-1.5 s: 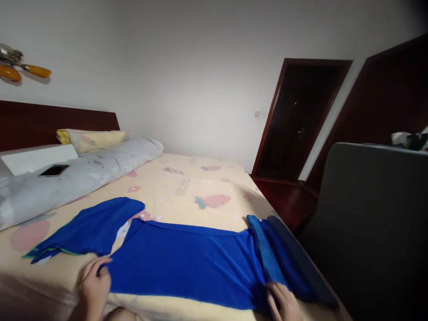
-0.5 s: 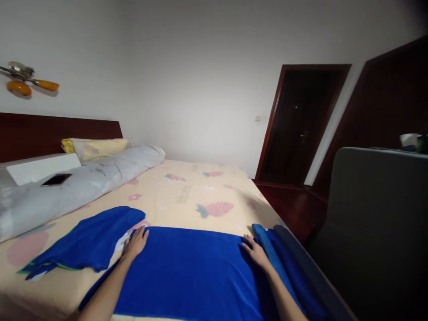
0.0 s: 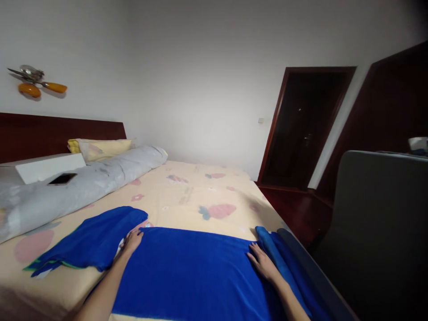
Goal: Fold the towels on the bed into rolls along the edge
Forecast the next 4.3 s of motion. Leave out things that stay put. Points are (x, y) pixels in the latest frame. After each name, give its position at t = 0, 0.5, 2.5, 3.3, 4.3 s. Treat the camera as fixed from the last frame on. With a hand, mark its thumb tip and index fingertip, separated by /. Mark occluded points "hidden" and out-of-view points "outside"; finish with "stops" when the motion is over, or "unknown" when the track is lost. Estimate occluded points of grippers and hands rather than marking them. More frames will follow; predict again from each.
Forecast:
left hand: (140, 232)/(141, 231) (142, 236)/(140, 229) (120, 275)/(118, 267) (140, 260)/(136, 247) (156, 246)/(158, 237)
right hand: (248, 254)/(249, 246) (244, 253)/(248, 243) (267, 287)/(266, 277) (254, 261)/(257, 250) (245, 257)/(248, 246)

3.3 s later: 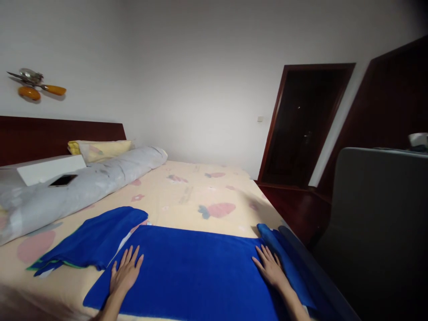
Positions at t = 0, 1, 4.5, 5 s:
blue towel: (193, 271) (193, 271) hidden (205, 262)
left hand: (140, 258)/(137, 246) (156, 245)/(158, 236) unknown
right hand: (254, 259)/(256, 247) (244, 255)/(247, 243) unknown

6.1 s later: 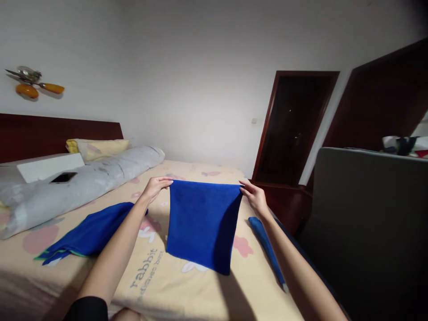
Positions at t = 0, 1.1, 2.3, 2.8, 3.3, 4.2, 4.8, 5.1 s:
blue towel: (203, 223) (201, 219) (203, 207) (200, 210) (198, 254) stops
left hand: (174, 183)/(173, 180) (171, 182)/(169, 181) (177, 168)/(176, 175) (168, 203)/(166, 210) (155, 283)/(157, 287) (168, 283)/(169, 265) (188, 252)/(189, 240) (175, 251)/(176, 238)
right hand: (239, 187)/(238, 182) (236, 184)/(233, 187) (234, 173)/(235, 179) (237, 210)/(235, 215) (235, 294)/(238, 303) (220, 288)/(225, 267) (206, 253)/(209, 241) (220, 251)/(222, 240)

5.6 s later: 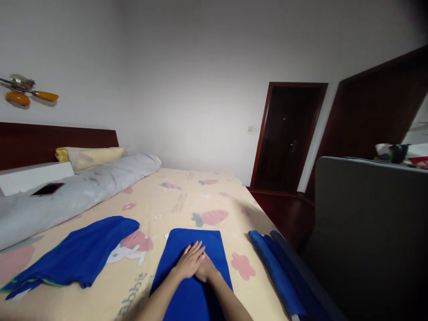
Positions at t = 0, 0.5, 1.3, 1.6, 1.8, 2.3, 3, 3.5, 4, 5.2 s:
left hand: (204, 256)/(206, 247) (176, 243)/(175, 235) (173, 244)/(172, 234) (192, 278)/(195, 260) (189, 300)/(193, 277) outside/(159, 314) outside/(155, 312) (151, 290)/(154, 292) (180, 317)/(188, 289) unknown
right hand: (189, 265)/(185, 251) (210, 246)/(214, 237) (214, 243)/(221, 235) (199, 276)/(199, 258) (203, 295)/(200, 272) outside/(224, 312) (234, 319)/(228, 315) (233, 292)/(231, 298) (201, 314)/(194, 290) (232, 285)/(227, 278)

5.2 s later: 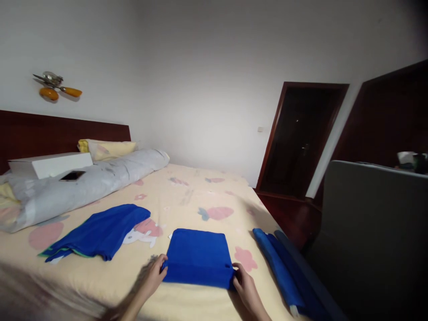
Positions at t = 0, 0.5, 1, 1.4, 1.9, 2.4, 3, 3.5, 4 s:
right hand: (235, 275)/(230, 268) (207, 290)/(202, 268) (233, 286)/(224, 271) (232, 275)/(227, 271) (205, 279)/(200, 261) (232, 281)/(224, 264) (232, 265)/(230, 260) (206, 278)/(199, 258) (229, 267)/(222, 256)

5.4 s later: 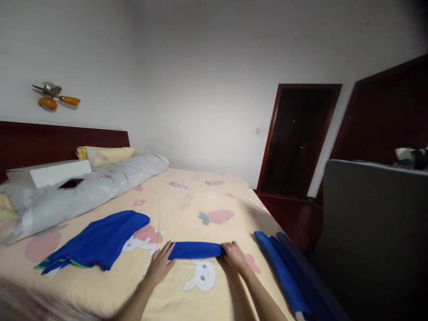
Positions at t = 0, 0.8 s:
blue towel: (196, 251) (265, 252)
right hand: (226, 253)/(219, 249) (270, 225)/(260, 220)

